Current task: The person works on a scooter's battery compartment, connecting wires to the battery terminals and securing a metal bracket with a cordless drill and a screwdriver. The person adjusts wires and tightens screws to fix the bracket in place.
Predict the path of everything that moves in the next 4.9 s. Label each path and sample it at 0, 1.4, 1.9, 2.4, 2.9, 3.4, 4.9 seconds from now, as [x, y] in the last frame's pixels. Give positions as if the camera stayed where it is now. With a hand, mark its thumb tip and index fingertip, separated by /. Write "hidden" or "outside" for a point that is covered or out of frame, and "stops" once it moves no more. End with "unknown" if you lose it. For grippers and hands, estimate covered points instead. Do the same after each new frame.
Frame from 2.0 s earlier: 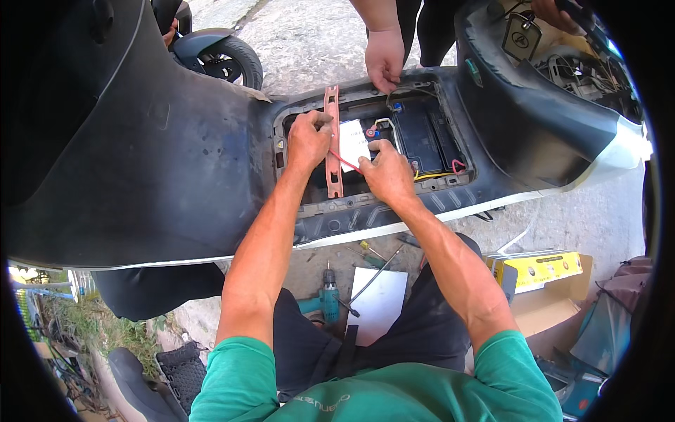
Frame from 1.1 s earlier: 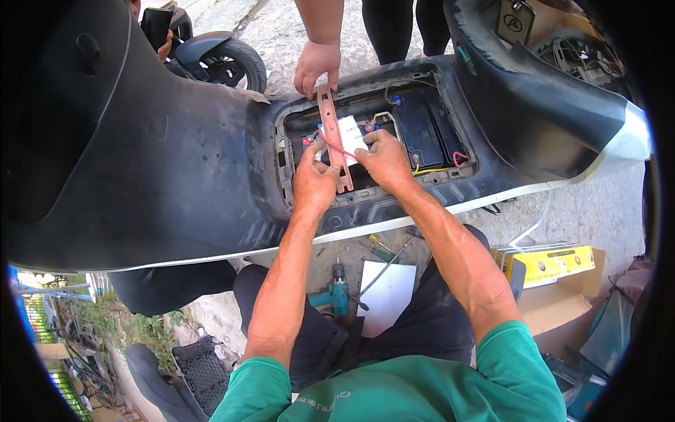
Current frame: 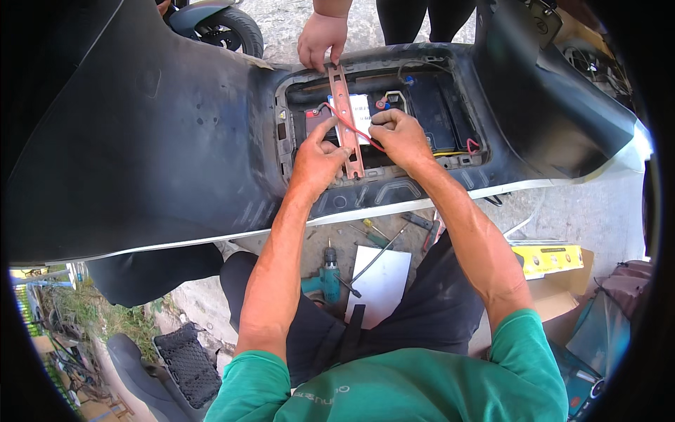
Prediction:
left hand: [350, 152]/[336, 122] [353, 153]/[345, 126] [355, 154]/[344, 123] stops
right hand: [372, 129]/[374, 123] [369, 177]/[365, 168] [372, 178]/[369, 174] [369, 176]/[368, 174] [367, 169]/[369, 168] stops

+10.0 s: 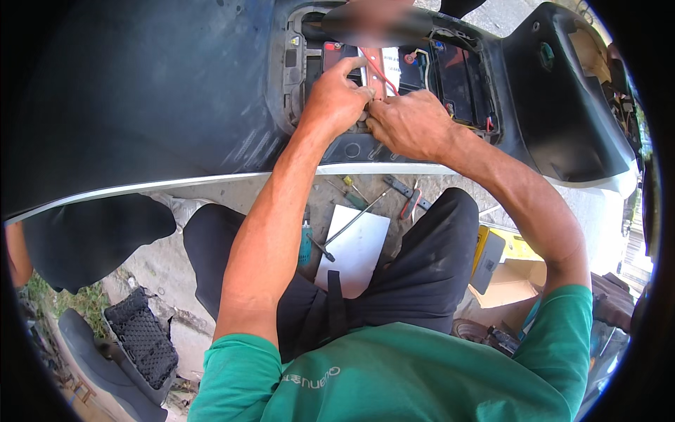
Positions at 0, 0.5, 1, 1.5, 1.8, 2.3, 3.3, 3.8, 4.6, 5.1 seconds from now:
small metal bolt: hidden hidden hidden hidden hidden hidden [428, 51] [396, 18] [364, 16] [362, 11]
left hand: [370, 93]/[364, 69] [368, 90]/[361, 64] [371, 88]/[364, 67] [330, 181]/[327, 173] [295, 196]/[286, 183] [279, 203]/[274, 194] [377, 66]/[376, 45] [379, 67]/[378, 41] [380, 69]/[378, 39] unknown
right hand: [375, 122]/[382, 117] [376, 124]/[389, 121] [375, 127]/[387, 124] [348, 246]/[355, 238] [346, 241]/[350, 232] [339, 236]/[343, 224] [448, 47]/[431, 45] [407, 17]/[401, 22] [367, 12]/[363, 17] [366, 10]/[364, 10]

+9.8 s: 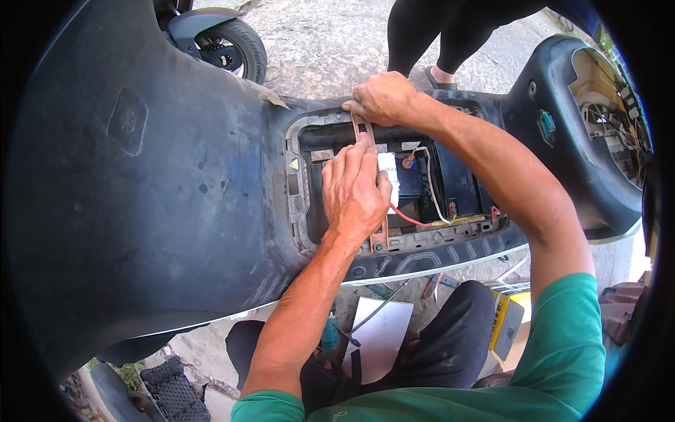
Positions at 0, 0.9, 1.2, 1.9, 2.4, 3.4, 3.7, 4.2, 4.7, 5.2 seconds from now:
copper-colored metal bracket: [372, 179] [374, 182] [373, 183] [376, 184] [371, 181] [369, 179] [372, 190] [375, 198] stops
teal cordless drill: [330, 332] [330, 332] [330, 332] [330, 332] [330, 332] [330, 332] [330, 332] [328, 330] [317, 330] [284, 310]
left hand: [381, 174]/[374, 148] [382, 170]/[376, 149] [383, 170]/[376, 145] [379, 181]/[374, 159] [380, 168]/[373, 143] [380, 166]/[375, 148] [376, 185]/[371, 164] [341, 326]/[323, 313] [332, 310]/[310, 304] [291, 287]/[268, 279]
right hand: [347, 106]/[369, 102] [360, 125]/[368, 118] [357, 121]/[367, 116] [360, 123]/[363, 117] [359, 123]/[363, 118] [374, 270]/[389, 258] [390, 333]/[396, 323] [387, 331]/[393, 322] [381, 334]/[387, 324] [392, 322]/[396, 313]

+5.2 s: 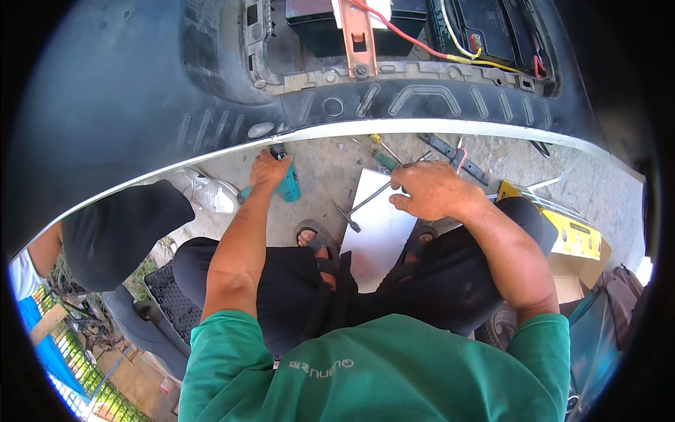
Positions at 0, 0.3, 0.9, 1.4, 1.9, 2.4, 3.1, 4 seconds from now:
white foam board: [380, 228] [382, 227] [387, 244] [350, 249] [338, 282] [352, 230] [372, 220] [372, 261]
T-handle socket wrench: [380, 191] [380, 191] [385, 218] [336, 238] [329, 311] [321, 189] [302, 213] [328, 186]
left hand: [290, 157]/[266, 150] [360, 188]/[342, 178] [363, 239]/[363, 223] [311, 264]/[314, 245] [304, 296]/[308, 280] [314, 224]/[314, 220] [285, 194]/[283, 192] [367, 227]/[356, 225]
right hand: [397, 201]/[405, 192] [399, 189]/[404, 179] [414, 173]/[417, 163] [397, 176]/[402, 167] [376, 170]/[381, 157] [380, 161]/[384, 146] [399, 168]/[401, 151] [389, 172]/[391, 159]

